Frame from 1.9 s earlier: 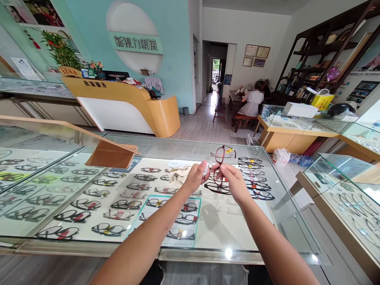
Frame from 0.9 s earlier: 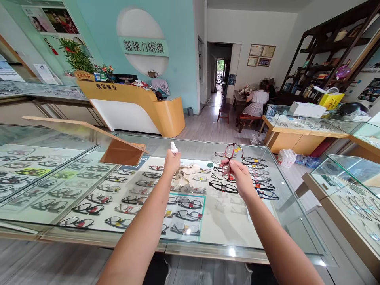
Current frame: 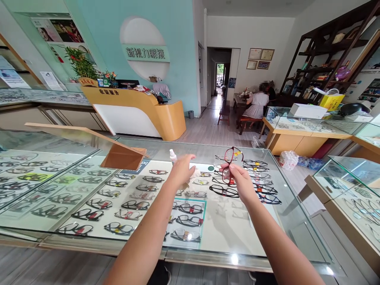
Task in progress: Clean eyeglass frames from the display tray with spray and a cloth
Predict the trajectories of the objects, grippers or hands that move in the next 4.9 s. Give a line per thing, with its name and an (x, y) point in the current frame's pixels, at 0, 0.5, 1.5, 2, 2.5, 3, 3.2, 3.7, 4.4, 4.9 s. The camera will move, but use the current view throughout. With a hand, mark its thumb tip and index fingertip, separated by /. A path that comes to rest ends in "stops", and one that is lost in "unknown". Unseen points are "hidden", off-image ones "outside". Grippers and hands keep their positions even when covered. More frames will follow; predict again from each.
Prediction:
dark red eyeglasses with yellow tag: (229, 165) (229, 165) (221, 170) (219, 173) stops
beige cleaning cloth: (189, 179) (190, 176) (211, 164) (217, 163) (218, 169) (219, 170) (218, 170) stops
left hand: (194, 166)/(196, 160) (197, 167)/(191, 171) (207, 162)/(203, 162) (214, 163)/(213, 160) (218, 166)/(220, 168) (220, 169)/(221, 165) (220, 169)/(220, 167) (217, 164)/(213, 163) (218, 163)/(215, 168) (216, 161)/(218, 170)
right hand: (230, 164)/(221, 168) (230, 164)/(222, 169) (222, 170)/(214, 177) (218, 174)/(213, 185) (218, 177)/(219, 189) (220, 176)/(217, 187) (220, 177)/(217, 186) (221, 176)/(216, 186) (220, 177)/(213, 187) (222, 175)/(214, 183)

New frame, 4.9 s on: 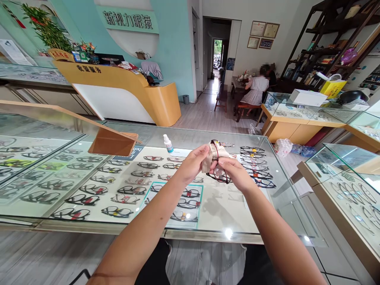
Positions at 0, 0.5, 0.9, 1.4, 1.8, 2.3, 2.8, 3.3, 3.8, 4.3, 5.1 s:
left hand: (212, 147)/(214, 156) (217, 153)/(211, 157) (218, 153)/(214, 159) (215, 149)/(212, 160) (216, 152)/(212, 156) (219, 156)/(213, 159) (216, 151)/(213, 157) (211, 146)/(211, 156) (212, 147)/(212, 155) (214, 148)/(212, 156) (218, 155)/(216, 153)

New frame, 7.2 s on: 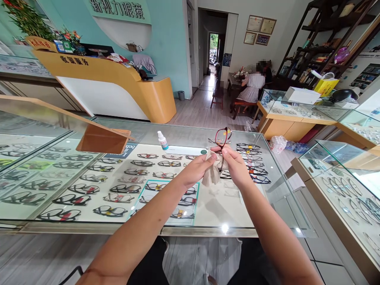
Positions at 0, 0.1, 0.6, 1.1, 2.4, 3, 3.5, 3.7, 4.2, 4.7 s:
left hand: (219, 154)/(217, 166) (220, 156)/(217, 166) (224, 161)/(221, 166) (221, 157)/(220, 165) (218, 154)/(221, 160) (218, 153)/(220, 156) (221, 161)/(225, 160) (222, 161)/(224, 156) (219, 159)/(224, 157) (217, 151)/(218, 158)

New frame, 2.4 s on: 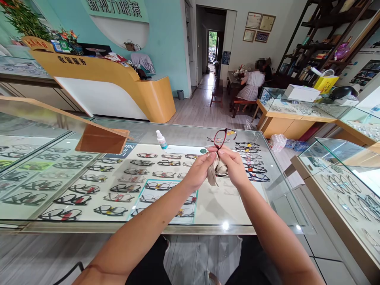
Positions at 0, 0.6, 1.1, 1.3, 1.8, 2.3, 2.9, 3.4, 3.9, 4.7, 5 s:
left hand: (216, 153)/(220, 159) (216, 152)/(218, 155) (220, 160)/(224, 158) (220, 159)/(223, 154) (218, 157)/(222, 156) (215, 150)/(217, 156) (219, 157)/(219, 150) (215, 152)/(218, 156) (218, 157)/(219, 155) (217, 154)/(218, 158) (216, 159)/(220, 159)

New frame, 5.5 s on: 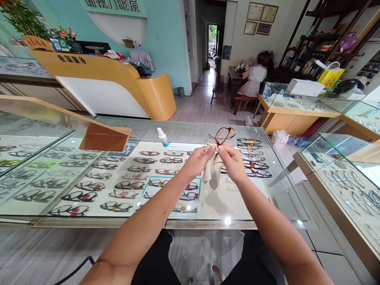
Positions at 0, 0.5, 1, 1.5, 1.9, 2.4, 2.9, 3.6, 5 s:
dark red eyeglasses with yellow tag: (220, 142) (230, 140) (226, 146) (221, 156) (209, 140) (214, 130) (215, 85) (219, 87) (217, 89)
beige cleaning cloth: (213, 168) (195, 145) (175, 134) (196, 151) (196, 147) stops
left hand: (217, 147)/(217, 157) (187, 127)/(190, 133) (182, 134)/(175, 130) (219, 160)/(213, 142) (205, 143)/(195, 131) (212, 134)/(198, 120) (213, 100)/(182, 67) (211, 96)/(186, 77) (207, 97)/(184, 81)
right hand: (218, 146)/(217, 160) (235, 137)/(224, 140) (229, 141)/(221, 152) (221, 152)/(218, 165) (232, 141)/(226, 137) (224, 136)/(234, 124) (224, 99)/(245, 83) (231, 98)/(247, 81) (231, 101)/(252, 90)

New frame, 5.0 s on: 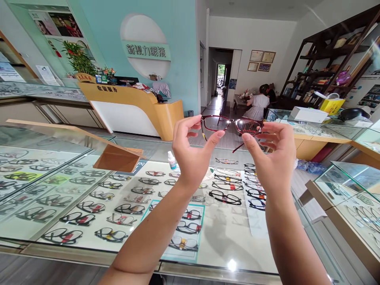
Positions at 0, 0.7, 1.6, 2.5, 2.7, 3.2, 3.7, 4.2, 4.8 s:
dark red eyeglasses with yellow tag: (232, 126) (232, 125) (231, 125) (232, 127) (232, 128) (232, 128) (228, 126) (223, 164) (221, 169)
left hand: (222, 132)/(203, 118) (222, 131)/(204, 118) (225, 135)/(201, 118) (226, 134)/(208, 122) (225, 134)/(207, 122) (225, 134)/(207, 123) (225, 134)/(202, 121) (218, 170)/(200, 161) (217, 174)/(202, 165)
right hand: (244, 136)/(263, 127) (244, 136)/(263, 127) (243, 135)/(257, 122) (244, 135)/(260, 125) (244, 135)/(260, 126) (244, 135)/(259, 126) (243, 138)/(260, 123) (250, 166)/(246, 163) (242, 169)/(240, 165)

